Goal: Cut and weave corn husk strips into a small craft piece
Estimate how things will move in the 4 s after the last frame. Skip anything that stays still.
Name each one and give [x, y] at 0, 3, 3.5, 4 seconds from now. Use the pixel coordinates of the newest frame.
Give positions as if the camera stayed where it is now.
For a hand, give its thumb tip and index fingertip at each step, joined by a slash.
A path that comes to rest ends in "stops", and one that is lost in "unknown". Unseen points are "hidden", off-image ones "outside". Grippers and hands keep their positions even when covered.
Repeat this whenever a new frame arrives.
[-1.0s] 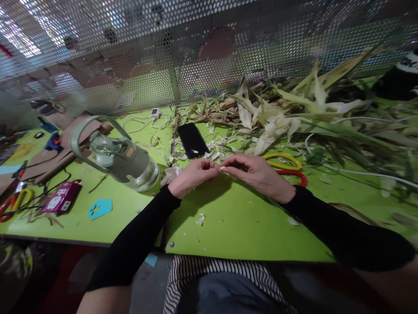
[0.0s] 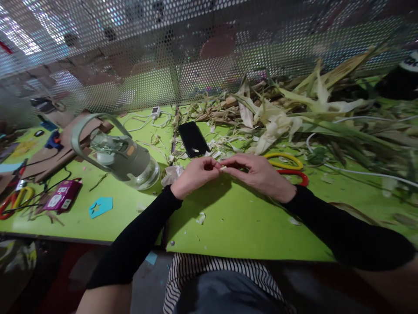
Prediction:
small woven corn husk piece: [221, 167] [206, 188] [204, 221] [224, 190]
right hand: [222, 168]/[217, 168] [206, 183]/[212, 184] [205, 224]/[206, 222] [234, 175]/[235, 173]

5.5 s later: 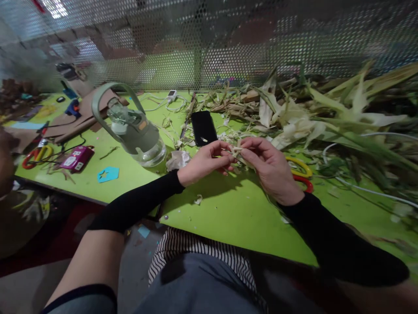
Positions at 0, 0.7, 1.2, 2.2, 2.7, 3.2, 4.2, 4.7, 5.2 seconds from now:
small woven corn husk piece: [235, 153] [232, 157] [232, 159] [232, 164] [232, 165] [230, 163] [229, 160] [230, 161] [233, 158]
left hand: [236, 156]/[232, 152] [223, 141]/[226, 150] [231, 158]/[229, 153] [230, 159]/[229, 158] [231, 156]/[228, 157] [233, 158]/[226, 158] [230, 158]/[227, 159] [229, 165]/[228, 164] [233, 162]/[233, 153]
right hand: [238, 148]/[240, 149] [234, 152]/[237, 151] [231, 153]/[234, 153] [227, 159]/[229, 159] [230, 159]/[233, 160] [226, 159]/[231, 157] [230, 160]/[229, 164] [228, 161]/[229, 160] [230, 155]/[236, 159]

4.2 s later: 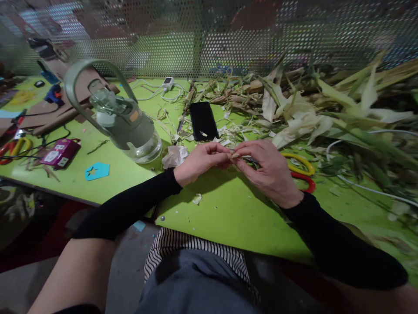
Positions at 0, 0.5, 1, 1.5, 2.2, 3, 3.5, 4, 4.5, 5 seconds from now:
left hand: [232, 155]/[229, 155] [230, 162]/[229, 161] [237, 160]/[236, 149] [234, 158]/[229, 156] [242, 159]/[231, 155] [243, 162]/[233, 164] [242, 154]/[230, 157] [240, 157]/[230, 161] [242, 164]/[235, 161] [241, 159]/[233, 163]
right hand: [232, 157]/[231, 161] [230, 158]/[231, 157] [233, 152]/[239, 155] [235, 154]/[236, 157] [233, 150]/[237, 153] [232, 153]/[234, 155] [233, 156]/[236, 157] [231, 158]/[234, 161] [234, 149]/[239, 156] [233, 151]/[238, 156]

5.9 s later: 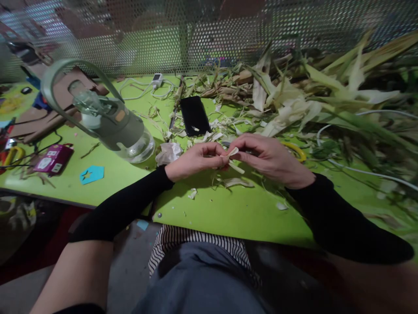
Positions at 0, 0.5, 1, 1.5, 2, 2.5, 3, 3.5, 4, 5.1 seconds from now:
small woven corn husk piece: [232, 156] [227, 155] [224, 157] [224, 156] [227, 155] [226, 160] [227, 162] [227, 162] [225, 166] [172, 99]
left hand: [235, 161]/[225, 162] [229, 159]/[221, 161] [227, 162]/[222, 162] [229, 153]/[222, 150] [231, 153]/[221, 149] [238, 162]/[223, 155] [237, 160]/[225, 155] [233, 154]/[219, 157] [233, 161]/[225, 163] [168, 85]/[175, 96]
right hand: [228, 154]/[229, 157] [224, 150]/[224, 152] [223, 155]/[222, 160] [224, 150]/[223, 155] [226, 144]/[229, 148] [221, 152]/[238, 166] [226, 144]/[245, 165] [226, 148]/[235, 165] [224, 156]/[231, 168] [262, 90]/[259, 94]

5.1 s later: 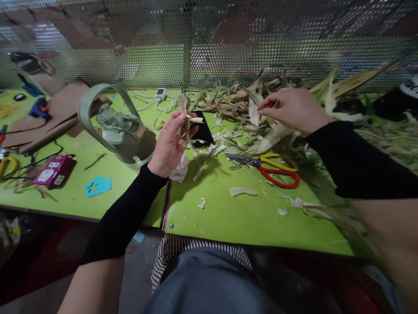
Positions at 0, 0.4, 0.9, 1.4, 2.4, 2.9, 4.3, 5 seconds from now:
small woven corn husk piece: [187, 118] [189, 118] [193, 122] [195, 123] [195, 125] [191, 123] [227, 174] [201, 142]
scissors with red and yellow handles: [269, 167] [269, 167] [269, 167] [269, 167] [273, 169] [275, 151] [258, 151] [258, 151]
left hand: [186, 106]/[189, 114] [185, 107]/[188, 115] [193, 112]/[191, 120] [196, 114]/[192, 122] [194, 116]/[192, 123] [190, 115]/[188, 120] [228, 170]/[225, 172] [207, 147]/[206, 151]
right hand: [260, 110]/[257, 113] [228, 149]/[229, 152] [259, 125]/[257, 128] [258, 128]/[261, 131] [247, 163]/[251, 159] [256, 138]/[263, 134] [275, 163]/[272, 163] [285, 143]/[284, 147]

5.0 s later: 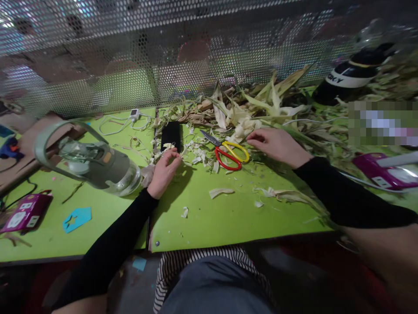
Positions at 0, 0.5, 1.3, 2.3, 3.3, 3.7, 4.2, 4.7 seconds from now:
small woven corn husk piece: [175, 153] [194, 162] [196, 167] [198, 164] [206, 178] [204, 180] [207, 178] [209, 178]
small green husk strip: hidden hidden hidden [208, 137] [206, 164] [201, 162] [201, 165] [209, 162]
left hand: [181, 156]/[181, 160] [193, 164]/[193, 167] [195, 167]/[196, 169] [196, 165]/[195, 167] [205, 179]/[201, 179] [204, 178]/[199, 180] [207, 177]/[202, 179] [209, 177]/[202, 180]
right hand: [246, 141]/[247, 144] [241, 137]/[242, 141] [213, 115]/[215, 119] [201, 132]/[208, 126] [206, 170]/[202, 166] [200, 167]/[201, 157] [200, 168]/[200, 165] [209, 154]/[211, 157]

